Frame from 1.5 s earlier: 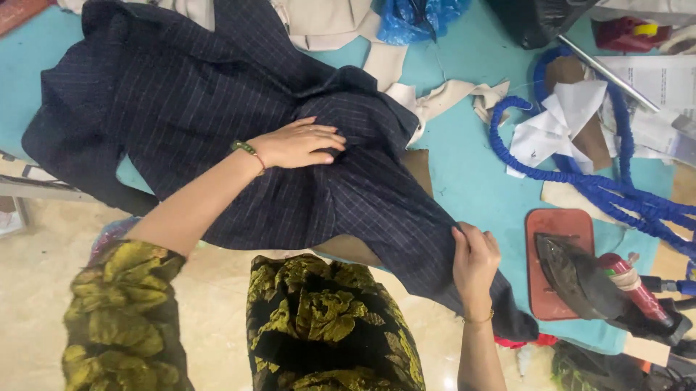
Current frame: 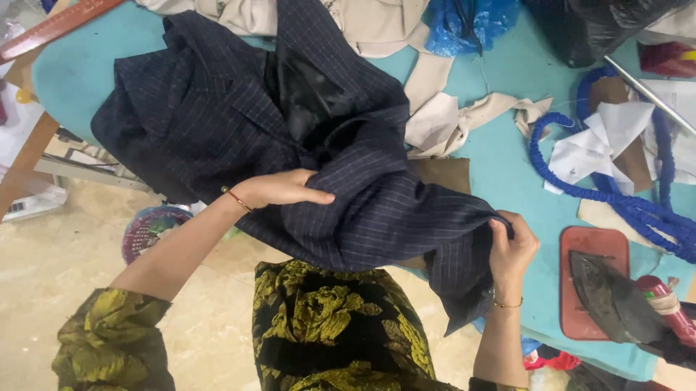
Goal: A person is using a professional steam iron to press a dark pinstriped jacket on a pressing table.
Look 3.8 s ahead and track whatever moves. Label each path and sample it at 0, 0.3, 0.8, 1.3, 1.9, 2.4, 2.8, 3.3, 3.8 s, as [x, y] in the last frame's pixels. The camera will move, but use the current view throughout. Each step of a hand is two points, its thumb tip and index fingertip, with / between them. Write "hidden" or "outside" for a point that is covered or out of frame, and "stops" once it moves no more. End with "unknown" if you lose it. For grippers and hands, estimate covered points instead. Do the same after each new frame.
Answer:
dark pinstriped jacket: [283, 152] [289, 154] [285, 158] [290, 159] [336, 158] [336, 156] [338, 153] [319, 162] [333, 151]
left hand: [331, 202]/[324, 195] [318, 132]/[344, 155] [213, 153]/[210, 128] [281, 60]/outside [427, 132]/[419, 104] [435, 255]/[429, 203] [390, 258]/[387, 256] [396, 255]/[398, 267] [425, 235]/[429, 222]
right hand: [491, 217]/[493, 217] [489, 225]/[493, 235] [481, 265]/[476, 271] [465, 316]/[456, 320] [499, 310]/[501, 323] [445, 186]/[439, 159] [470, 202]/[470, 177] [495, 249]/[492, 269] [476, 217]/[477, 191]

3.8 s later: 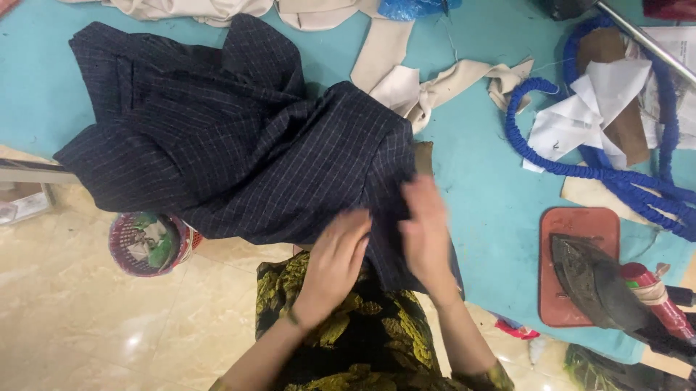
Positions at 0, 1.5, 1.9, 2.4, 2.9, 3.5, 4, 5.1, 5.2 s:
dark pinstriped jacket: [256, 152] [272, 149] [265, 140] [253, 134] [249, 130] [252, 133] [258, 129] [278, 137] [281, 140]
steam iron with red handle and blue hose: [611, 291] [589, 291] [433, 272] [406, 231] [396, 197] [400, 197] [400, 188] [435, 286] [447, 309]
left hand: [365, 239]/[370, 224] [360, 256]/[336, 179] [358, 255]/[337, 176] [377, 145]/[386, 108] [375, 140]/[377, 111] [373, 131]/[377, 111] [373, 129]/[376, 112] [381, 127]/[380, 109] [378, 122]/[379, 110]
right hand: [426, 214]/[429, 183] [591, 293]/[619, 279] [434, 285]/[460, 272] [397, 245]/[430, 234] [390, 204]/[421, 203] [394, 210]/[424, 212] [387, 207]/[420, 207] [414, 304]/[440, 304] [430, 325]/[459, 324]

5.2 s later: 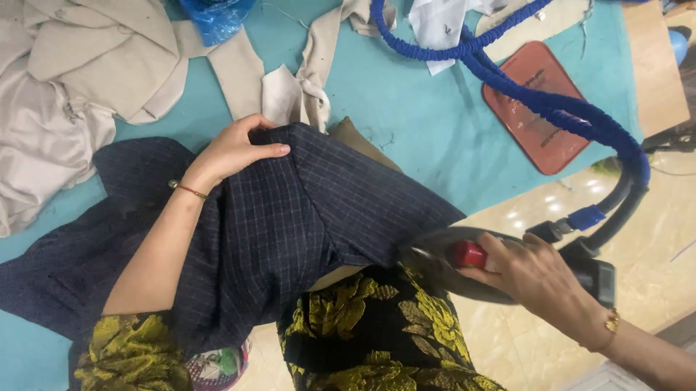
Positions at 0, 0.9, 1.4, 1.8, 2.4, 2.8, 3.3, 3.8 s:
dark pinstriped jacket: [223, 239] [216, 265] [212, 282] [119, 320] [126, 330] [148, 306] [146, 315] [162, 293]
steam iron with red handle and blue hose: [465, 261] [568, 119] [581, 146] stops
left hand: [287, 150]/[280, 135] [377, 286]/[386, 254] [255, 183]/[237, 186] outside [61, 375]/[42, 386] [11, 354]/[23, 347] [20, 325]/outside [40, 314]/[8, 340]
right hand: [465, 269]/[487, 249] [566, 92]/[578, 82] [457, 210]/[456, 213] [478, 103]/[484, 128] [403, 117]/[405, 111] [418, 101]/[416, 114] [420, 91]/[413, 88] [417, 123]/[422, 104]

